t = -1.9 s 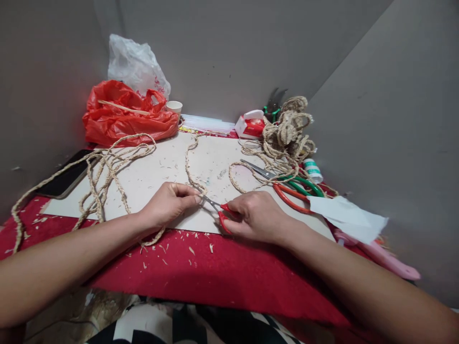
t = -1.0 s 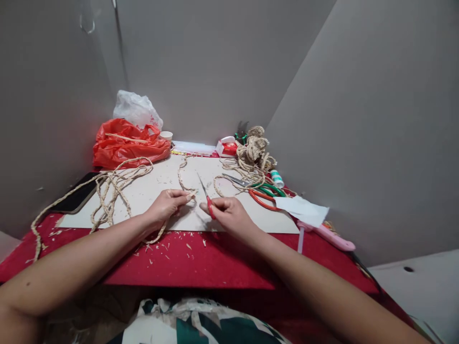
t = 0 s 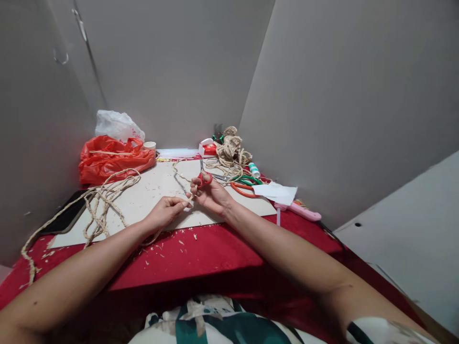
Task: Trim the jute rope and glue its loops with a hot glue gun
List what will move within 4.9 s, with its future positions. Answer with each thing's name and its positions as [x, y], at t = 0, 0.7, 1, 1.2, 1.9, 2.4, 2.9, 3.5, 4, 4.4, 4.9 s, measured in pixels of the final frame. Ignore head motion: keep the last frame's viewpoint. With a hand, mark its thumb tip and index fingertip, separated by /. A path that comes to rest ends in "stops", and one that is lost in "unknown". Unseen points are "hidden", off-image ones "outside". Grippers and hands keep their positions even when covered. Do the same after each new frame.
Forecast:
small red-handled scissors: [203, 174] [212, 173] [209, 165] [204, 163] [214, 163] [209, 161] [203, 167] [196, 178] [191, 190] [192, 192] [195, 197]
long braided jute rope: [189, 201] [189, 206] [189, 204] [187, 206] [178, 197] [192, 193] [185, 190] [179, 188] stops
left hand: [191, 202]/[192, 209] [191, 209]/[185, 215] [191, 208]/[179, 217] [189, 209]/[180, 219] [172, 202]/[172, 207] [194, 197]/[190, 193] [187, 192]/[186, 196] [181, 187]/[182, 192] [180, 184]/[180, 189] [180, 185]/[181, 190] [183, 188]/[183, 190]
right hand: [200, 172]/[200, 179] [208, 166]/[201, 175] [207, 156]/[199, 168] [205, 155]/[197, 166] [209, 160]/[203, 165] [204, 154]/[199, 163] [197, 166]/[193, 172] [191, 183]/[195, 186] [196, 195]/[199, 197] [194, 197]/[199, 195] [199, 200]/[203, 200]

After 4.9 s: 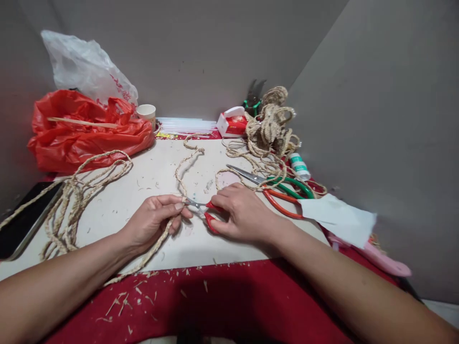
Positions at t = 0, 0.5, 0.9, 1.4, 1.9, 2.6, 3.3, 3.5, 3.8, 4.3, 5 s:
small red-handled scissors: [205, 210] [205, 218] [205, 216] [209, 215] [219, 196] [197, 143] [191, 144] [226, 167] [217, 209] [210, 212] [208, 218]
left hand: [189, 207]/[189, 208] [193, 212]/[193, 217] [184, 210]/[184, 212] [185, 209]/[187, 209] [185, 200]/[193, 200] [184, 203]/[189, 215] [180, 202]/[183, 201] [181, 198]/[186, 201] [184, 200]/[189, 202] [188, 203]/[189, 209] [189, 208]/[189, 212]
right hand: [211, 219]/[217, 216] [211, 225]/[220, 225] [213, 225]/[228, 231] [214, 222]/[227, 229] [211, 207]/[224, 217] [197, 123]/[193, 150] [178, 151]/[192, 162] [214, 177]/[226, 184] [220, 221]/[230, 223] [213, 219]/[224, 220] [212, 224]/[223, 224]

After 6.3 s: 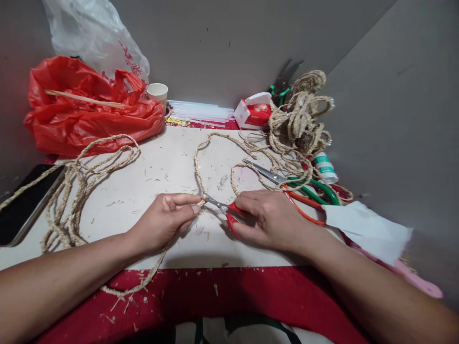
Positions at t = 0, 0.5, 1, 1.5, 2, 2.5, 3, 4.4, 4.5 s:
right hand: [230, 219]/[240, 220] [231, 222]/[247, 229] [229, 223]/[244, 229] [234, 220]/[247, 230] [234, 217]/[236, 216] [232, 218]/[234, 214] [229, 222]/[238, 223] [237, 220]/[248, 228] [236, 222]/[248, 228]

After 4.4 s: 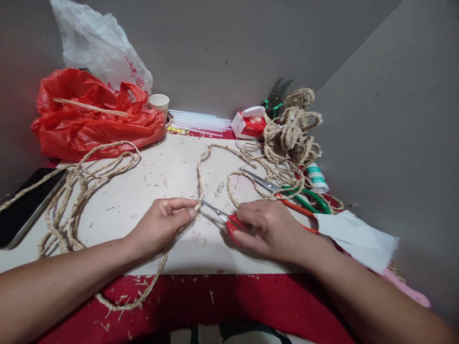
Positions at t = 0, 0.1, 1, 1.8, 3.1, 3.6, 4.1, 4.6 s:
long braided jute rope: [199, 204] [200, 205] [195, 205] [197, 217] stops
left hand: [203, 212]/[204, 209] [204, 213]/[204, 209] [199, 210]/[191, 205] [201, 218]/[197, 208] [205, 225]/[205, 212] [205, 224]/[207, 210] stops
right hand: [233, 227]/[244, 235] [232, 228]/[244, 235] [230, 228]/[242, 234] [227, 235]/[240, 239] [229, 230]/[243, 235] [229, 230]/[242, 231] [228, 231]/[240, 237] [229, 226]/[242, 235]

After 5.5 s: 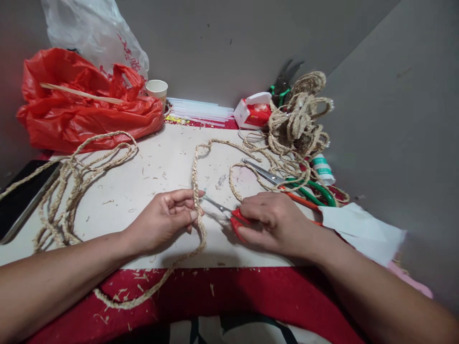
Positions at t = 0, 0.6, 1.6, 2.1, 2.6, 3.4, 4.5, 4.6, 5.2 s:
small red-handled scissors: [231, 213] [228, 227] [229, 229] [221, 236] [223, 228] [222, 231] [220, 229] [218, 230] [218, 234]
left hand: [204, 214]/[206, 198] [203, 205]/[203, 191] [195, 199]/[196, 194] [192, 203]/[194, 198] [197, 204]/[198, 197] [199, 211]/[205, 197] stops
right hand: [235, 223]/[249, 231] [237, 237]/[259, 241] [234, 236]/[254, 243] [228, 242]/[240, 238] [226, 234]/[241, 238] [224, 244]/[241, 245] [223, 237]/[234, 230] [222, 236]/[234, 230] [222, 241]/[235, 239]

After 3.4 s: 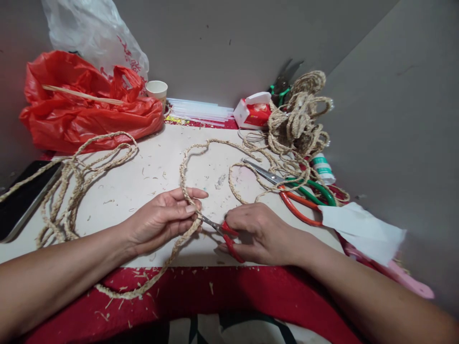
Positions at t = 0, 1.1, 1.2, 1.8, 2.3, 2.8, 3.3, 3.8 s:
small red-handled scissors: [222, 230] [220, 228] [218, 229] [217, 233] [237, 204] [251, 181] [249, 196] [240, 217]
long braided jute rope: [196, 210] [195, 209] [196, 209] [192, 211] [195, 230] [205, 235] [211, 222] [208, 221]
left hand: [198, 210]/[204, 196] [194, 209]/[204, 195] [195, 210]/[204, 195] [196, 210]/[202, 197] [207, 236]/[214, 226] [219, 257]/[221, 256] [216, 229]/[221, 233] [212, 223]/[209, 236]
right hand: [223, 243]/[240, 244] [222, 236]/[233, 229] [221, 235]/[234, 230] [221, 240]/[234, 238] [226, 223]/[234, 236] [252, 191]/[220, 202] [233, 215]/[216, 207] [221, 238]/[206, 221]

